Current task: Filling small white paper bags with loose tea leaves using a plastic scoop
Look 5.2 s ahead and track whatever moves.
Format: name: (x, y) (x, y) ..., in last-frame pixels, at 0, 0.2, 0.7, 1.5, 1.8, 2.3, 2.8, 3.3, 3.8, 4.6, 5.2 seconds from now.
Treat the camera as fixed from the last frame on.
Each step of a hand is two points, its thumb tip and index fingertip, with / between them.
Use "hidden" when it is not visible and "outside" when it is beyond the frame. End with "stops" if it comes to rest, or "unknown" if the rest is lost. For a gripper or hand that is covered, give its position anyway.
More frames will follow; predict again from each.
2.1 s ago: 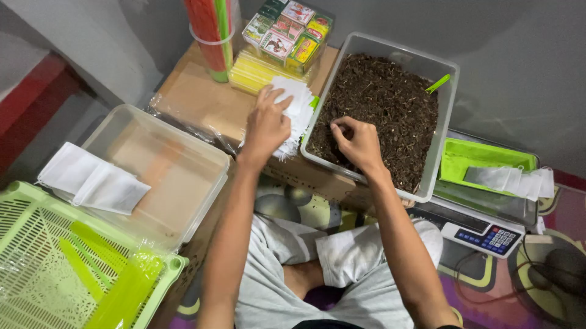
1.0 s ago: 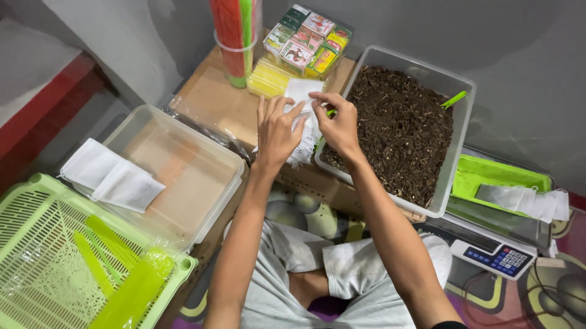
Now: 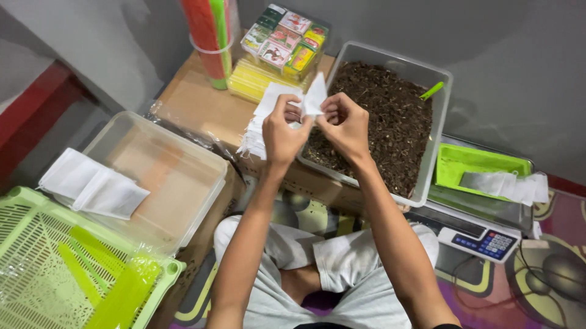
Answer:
small white drawstring tea bag: (315, 95) (335, 110) (376, 124) (370, 130) (367, 128) (367, 121) (363, 119) (365, 120) (363, 119) (363, 107) (364, 100)
green plastic scoop: (428, 94) (428, 94) (428, 94) (428, 94) (428, 94) (428, 94) (423, 90) (423, 90) (424, 90) (417, 83) (402, 92)
left hand: (307, 118)/(300, 102) (327, 116)/(327, 103) (380, 152)/(387, 99) (381, 151)/(386, 112) (380, 145)/(382, 110) (375, 137)/(371, 103) (377, 135)/(367, 100) (377, 134)/(369, 102) (376, 133)/(368, 101) (380, 121)/(365, 88) (378, 118)/(365, 83)
right hand: (321, 116)/(321, 107) (346, 121)/(350, 111) (377, 122)/(376, 116) (377, 126)/(379, 121) (373, 124)/(376, 118) (384, 102)/(383, 103) (430, 85)/(432, 83) (437, 89)/(426, 77) (442, 87)/(433, 82) (408, 86)/(414, 85) (405, 88)/(406, 91)

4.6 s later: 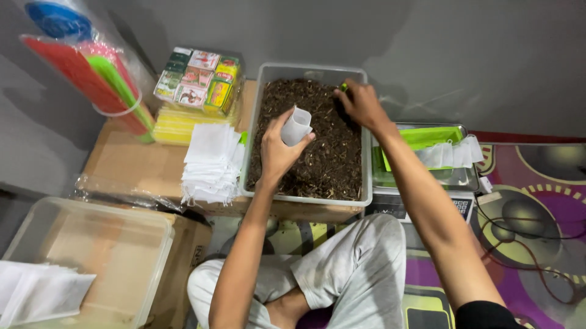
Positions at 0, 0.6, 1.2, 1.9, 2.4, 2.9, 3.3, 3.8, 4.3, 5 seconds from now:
small white drawstring tea bag: (296, 127) (296, 120) (278, 139) (273, 142) (275, 142) (278, 138) (281, 139) (281, 142) (281, 140) (279, 136)
green plastic scoop: (343, 89) (328, 104) (333, 112) (330, 121) (329, 126) (334, 126) (332, 118) (304, 121) (306, 116) (329, 122)
left hand: (314, 136)/(293, 109) (313, 133)/(292, 104) (297, 149)/(276, 121) (290, 152)/(272, 122) (293, 153)/(273, 124) (297, 150)/(277, 121) (299, 151)/(281, 123) (300, 151)/(283, 125) (299, 150)/(280, 124) (296, 145)/(277, 127)
right hand: (336, 93)/(342, 92) (329, 100)/(331, 102) (334, 109)/(336, 110) (334, 112)/(336, 115) (331, 117)/(334, 121) (342, 113)/(343, 118) (347, 106)/(343, 112) (312, 107)/(313, 113) (315, 103)/(314, 111) (332, 113)/(336, 115)

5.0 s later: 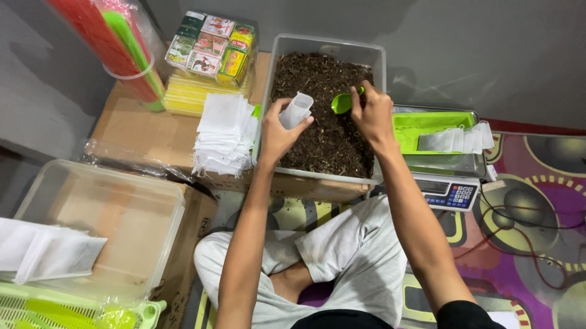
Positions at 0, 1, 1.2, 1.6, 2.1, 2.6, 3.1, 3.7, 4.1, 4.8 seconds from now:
green plastic scoop: (347, 100) (352, 94) (340, 93) (329, 93) (326, 92) (345, 93) (342, 107) (343, 91) (325, 91) (339, 85)
right hand: (351, 91)/(354, 93) (366, 82)/(362, 90) (357, 77)/(355, 88) (340, 78)/(342, 85) (337, 80)/(338, 84) (353, 78)/(357, 85) (347, 95)/(347, 100) (358, 74)/(356, 83) (334, 76)/(336, 82) (349, 73)/(348, 77)

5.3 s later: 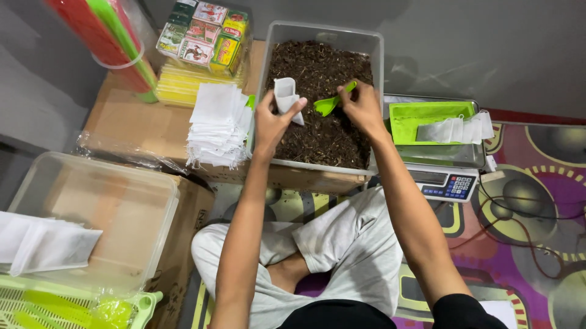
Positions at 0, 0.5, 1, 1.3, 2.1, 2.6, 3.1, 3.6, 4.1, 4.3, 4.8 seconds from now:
small white drawstring tea bag: (287, 99) (284, 95) (297, 89) (299, 99) (303, 89) (307, 88) (313, 89) (314, 90) (306, 98) (305, 96) (301, 89)
left hand: (308, 103)/(290, 94) (307, 92)/(290, 89) (303, 112)/(296, 103) (299, 107)/(295, 99) (304, 112)/(299, 107) (299, 108)/(295, 102) (301, 111)/(295, 104) (305, 114)/(297, 103) (310, 118)/(301, 108) (305, 112)/(298, 105) (305, 112)/(293, 101)
right hand: (339, 86)/(340, 92) (300, 113)/(301, 104) (305, 107)/(305, 97) (302, 110)/(305, 100) (312, 103)/(317, 94) (309, 106)/(310, 97) (314, 97)/(314, 99) (308, 103)/(314, 108) (310, 104)/(314, 99) (312, 104)/(311, 98) (310, 108)/(315, 103)

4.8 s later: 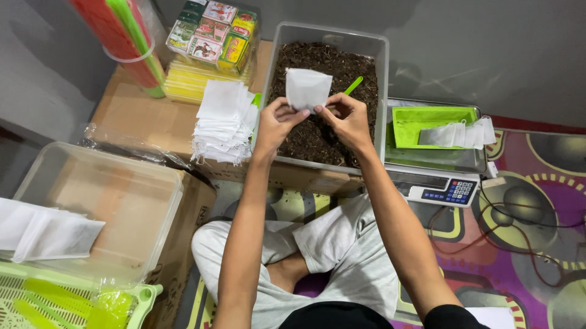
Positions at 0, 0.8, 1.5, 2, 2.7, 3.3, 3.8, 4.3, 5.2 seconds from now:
small white drawstring tea bag: (308, 90) (310, 105) (307, 98) (306, 100) (304, 103) (309, 104) (322, 106) (319, 106) (298, 83)
left hand: (311, 113)/(300, 101) (300, 105)/(283, 96) (308, 98)/(310, 102) (302, 101)/(301, 98) (304, 113)/(303, 103) (307, 116)/(307, 94) (334, 131)/(316, 82) (311, 121)/(311, 86) (312, 103)/(291, 90)
right hand: (316, 108)/(322, 104) (318, 107)/(320, 102) (316, 103)/(318, 96) (319, 97)/(324, 96) (314, 106)/(319, 106) (316, 107)/(324, 105) (325, 100)/(335, 99) (328, 100)/(329, 83) (308, 120)/(307, 100)

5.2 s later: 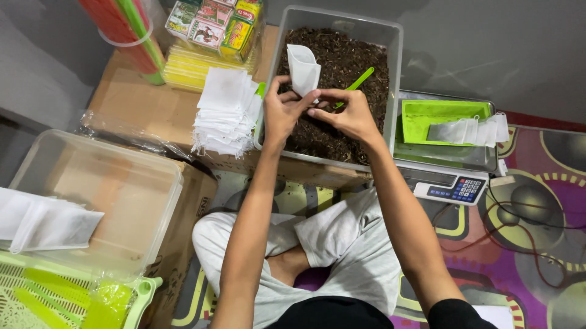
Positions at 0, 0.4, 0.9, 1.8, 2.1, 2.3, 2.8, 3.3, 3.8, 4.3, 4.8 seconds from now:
small white drawstring tea bag: (304, 72) (316, 80) (335, 71) (306, 77) (311, 83) (311, 81) (322, 80) (333, 81) (333, 78) (333, 81) (326, 80)
left hand: (318, 94)/(296, 79) (321, 94)/(304, 76) (315, 95)/(310, 74) (321, 93)/(315, 91) (322, 98)/(316, 95) (324, 97)/(317, 95) (325, 100)/(315, 88) (310, 90)/(310, 85) stops
right hand: (313, 112)/(313, 91) (324, 97)/(324, 87) (333, 90)/(333, 85) (324, 98)/(328, 90) (324, 97)/(327, 90) (325, 96)/(327, 89) (325, 93)/(329, 89) (325, 94)/(332, 95) (327, 91)/(329, 87) (330, 87)/(332, 85) (331, 88)/(332, 87)

